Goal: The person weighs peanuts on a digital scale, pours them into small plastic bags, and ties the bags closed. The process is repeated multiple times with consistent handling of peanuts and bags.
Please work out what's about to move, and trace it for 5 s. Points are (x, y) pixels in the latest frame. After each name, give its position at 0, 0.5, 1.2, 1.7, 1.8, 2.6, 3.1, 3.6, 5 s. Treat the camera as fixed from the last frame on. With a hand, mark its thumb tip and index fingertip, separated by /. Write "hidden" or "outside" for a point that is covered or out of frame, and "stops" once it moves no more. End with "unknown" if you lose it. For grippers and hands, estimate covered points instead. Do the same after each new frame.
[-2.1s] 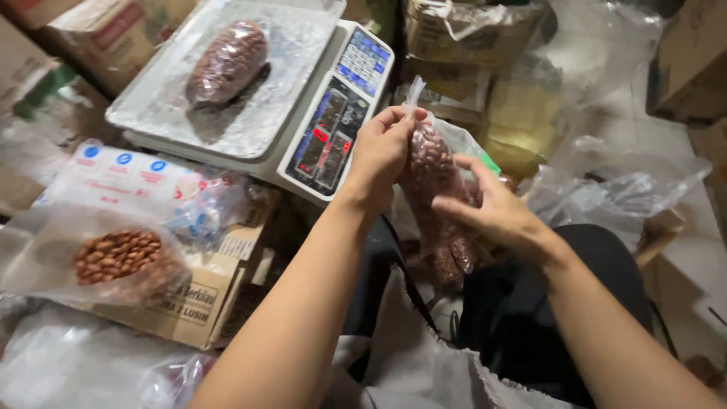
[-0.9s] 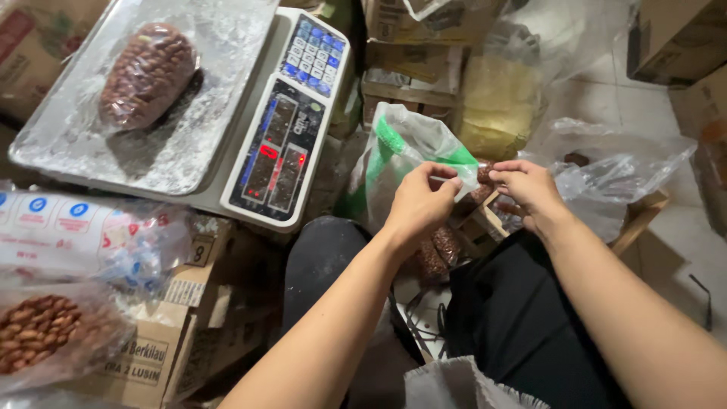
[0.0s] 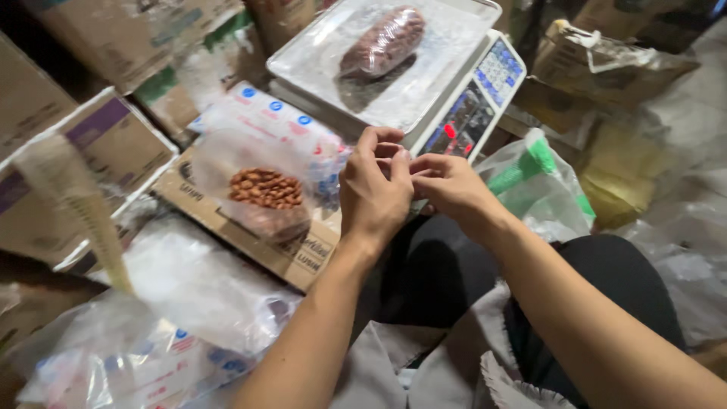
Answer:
small clear open plastic bag: hidden hidden (536, 165) (631, 204) (618, 194) (657, 188) (694, 228) (648, 181) (414, 191)
translucent plastic scoop: (256, 187) (256, 187) (256, 187) (256, 187) (256, 187) (256, 187) (256, 187) (256, 187) (252, 173)
left hand: (401, 151)/(396, 139) (364, 198)/(348, 166) (444, 158)/(438, 168) (526, 177)/(530, 180) (544, 171)/(539, 176) (627, 179)/(624, 183) (679, 191)/(660, 191) (656, 166)/(651, 148) (391, 195)/(405, 192)
right hand: (408, 178)/(402, 177) (362, 179)/(374, 178) (616, 129)/(606, 137) outside (722, 190)/outside (704, 210)/(697, 210) outside (660, 200)/(644, 184) (304, 217)/(308, 205)

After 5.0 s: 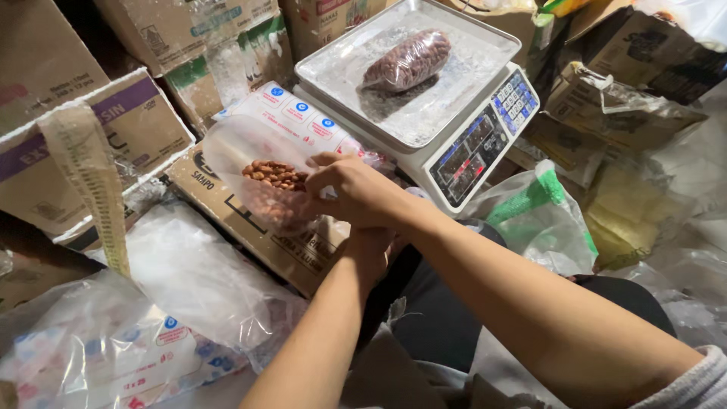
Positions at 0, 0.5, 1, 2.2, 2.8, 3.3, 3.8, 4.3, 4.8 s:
small clear open plastic bag: (416, 202) (450, 220) (451, 185) (524, 195) (521, 186) (456, 67) (426, 75) (423, 61) (423, 61)
translucent plastic scoop: (264, 170) (318, 144) (516, 108) (633, 143) (667, 125) (624, 172) (584, 185) (551, 191) (578, 199)
left hand: (394, 204)/(407, 203) (414, 201)/(427, 187) (446, 169)/(465, 170) (561, 157)/(575, 163) (545, 139)/(541, 136) outside (432, 16)/(430, 5) (536, 95)/(503, 83) (548, 157)/(542, 176)
right hand: (311, 215)/(315, 204) (367, 169)/(372, 171) (582, 136)/(593, 142) (707, 116)/(660, 115) (717, 149)/outside (663, 197)/(678, 213) (615, 211)/(628, 219) (581, 218)/(593, 216) (601, 227)/(632, 186)

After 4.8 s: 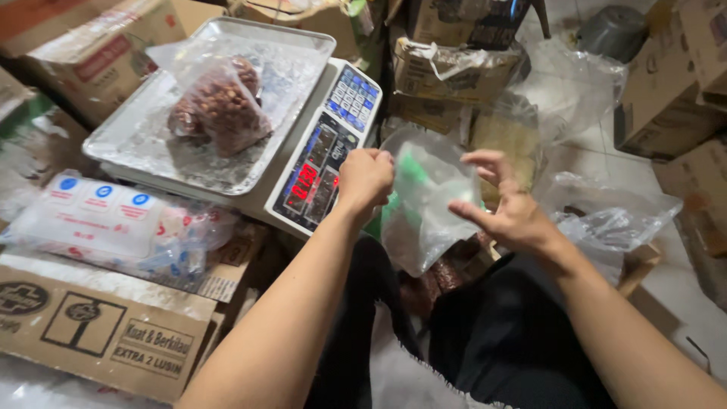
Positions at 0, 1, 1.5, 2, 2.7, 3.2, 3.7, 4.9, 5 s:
small clear open plastic bag: (222, 102) (222, 102) (222, 102) (222, 102) (222, 102) (222, 102) (222, 102) (235, 109) (237, 109)
translucent plastic scoop: (434, 182) (436, 174) hidden hidden hidden hidden (436, 203) (379, 69) (356, 39)
white sack with green stripe: (423, 216) (438, 173) (424, 137) (409, 128) (400, 135) (413, 149) (428, 172) (411, 213) (411, 213)
left hand: (388, 153)/(393, 172) (423, 160)/(396, 147) (402, 127)/(406, 131) (392, 115)/(400, 126) (388, 114)/(389, 115) (396, 129)/(390, 123) (411, 160)/(386, 141) (180, 21)/(153, 7) (160, 4)/(151, 6)
right hand: (453, 210)/(466, 158) (438, 197)/(457, 169) (403, 166)/(410, 159) (398, 163)/(401, 167) (381, 186)/(384, 187) (399, 203)/(398, 206) (417, 198)/(411, 201) (421, 46)/(409, 51) (400, 18)/(387, 23)

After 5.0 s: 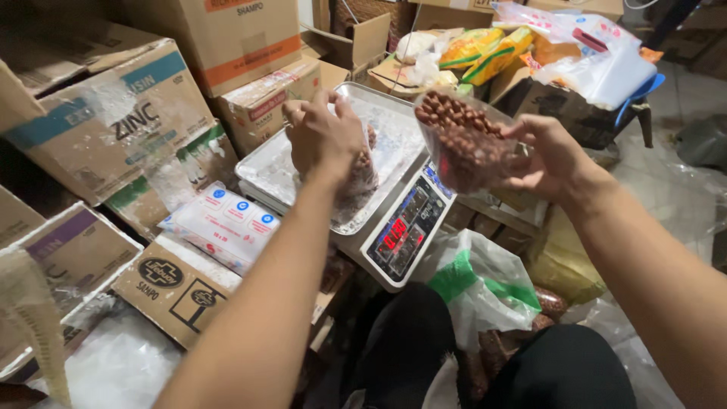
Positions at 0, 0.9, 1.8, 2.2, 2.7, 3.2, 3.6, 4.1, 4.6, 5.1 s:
small clear open plastic bag: (359, 170) (348, 156) (350, 156) (354, 154) (350, 158) stops
translucent plastic scoop: (468, 139) (409, 97) (428, 98) (438, 100) (437, 97) (438, 95) (437, 95) (415, 73) (398, 70) (397, 68)
left hand: (342, 101)/(333, 100) (340, 107)/(345, 103) (347, 94)/(354, 92) (356, 121)/(364, 118) (349, 115)/(339, 116) (336, 93)/(335, 96) (361, 104)/(345, 104) (326, 106)/(334, 99) (342, 106)/(340, 97) (333, 104)/(340, 98)
right hand: (510, 133)/(495, 130) (441, 69)/(446, 69) (463, 76)/(461, 82) (474, 84)/(475, 91) (474, 77)/(471, 84) (477, 75)/(477, 82) (477, 74)/(472, 81) (454, 48)/(457, 51) (431, 41)/(443, 30) (404, 33)/(419, 9)

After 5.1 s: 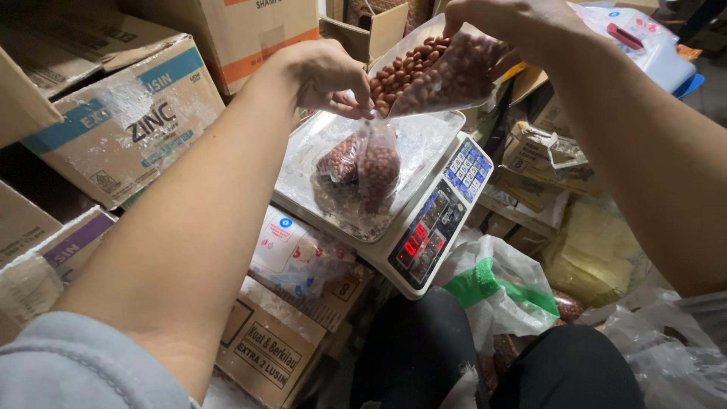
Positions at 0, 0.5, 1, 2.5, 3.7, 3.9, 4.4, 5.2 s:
translucent plastic scoop: (437, 70) (440, 65) (440, 63) (444, 60) (491, 103) (473, 83) (425, 69) (441, 97)
left hand: (368, 106)/(373, 99) (369, 104)/(376, 96) (367, 102)/(376, 91) (366, 106)/(373, 91) (324, 70)/(337, 89) (319, 61)/(360, 83) (315, 55)/(351, 76) (319, 59)/(370, 81)
right hand: (450, 34)/(465, 6) (447, 34)/outside (453, 30)/outside (471, 24)/outside (550, 81)/(537, 78) (526, 39)/(529, 36) (475, 59)/(495, 32) (483, 69)/(485, 71)

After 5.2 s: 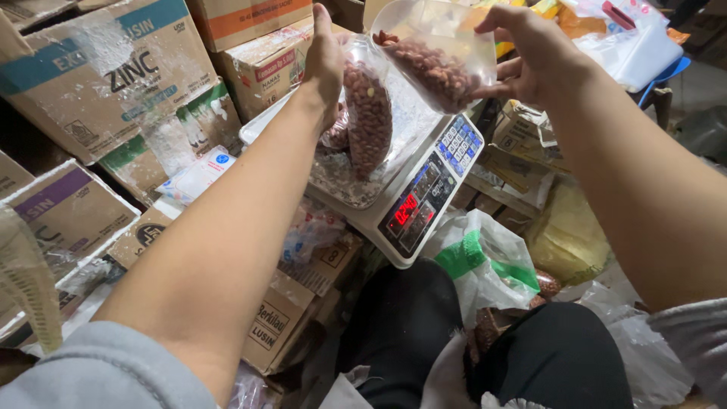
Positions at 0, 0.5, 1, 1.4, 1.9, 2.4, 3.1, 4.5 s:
translucent plastic scoop: (437, 57) (460, 63) (463, 73) (382, 154) (255, 243) (248, 243) (269, 253) hidden
left hand: (316, 10)/(367, 40) (315, 14)/(355, 46) (304, 17)/(330, 44) (258, 40)/(292, 63) (182, 106)/(254, 133) (238, 169)/(260, 178) (325, 53)/(318, 81) (349, 50)/(336, 34)
right hand: (481, 26)/(482, 33) (507, 36)/(498, 47) (515, 42)/(501, 51) (438, 130)/(415, 145) (309, 253)/(297, 244) (283, 275)/(273, 243) (398, 48)/(406, 47) (407, 62)/(393, 49)

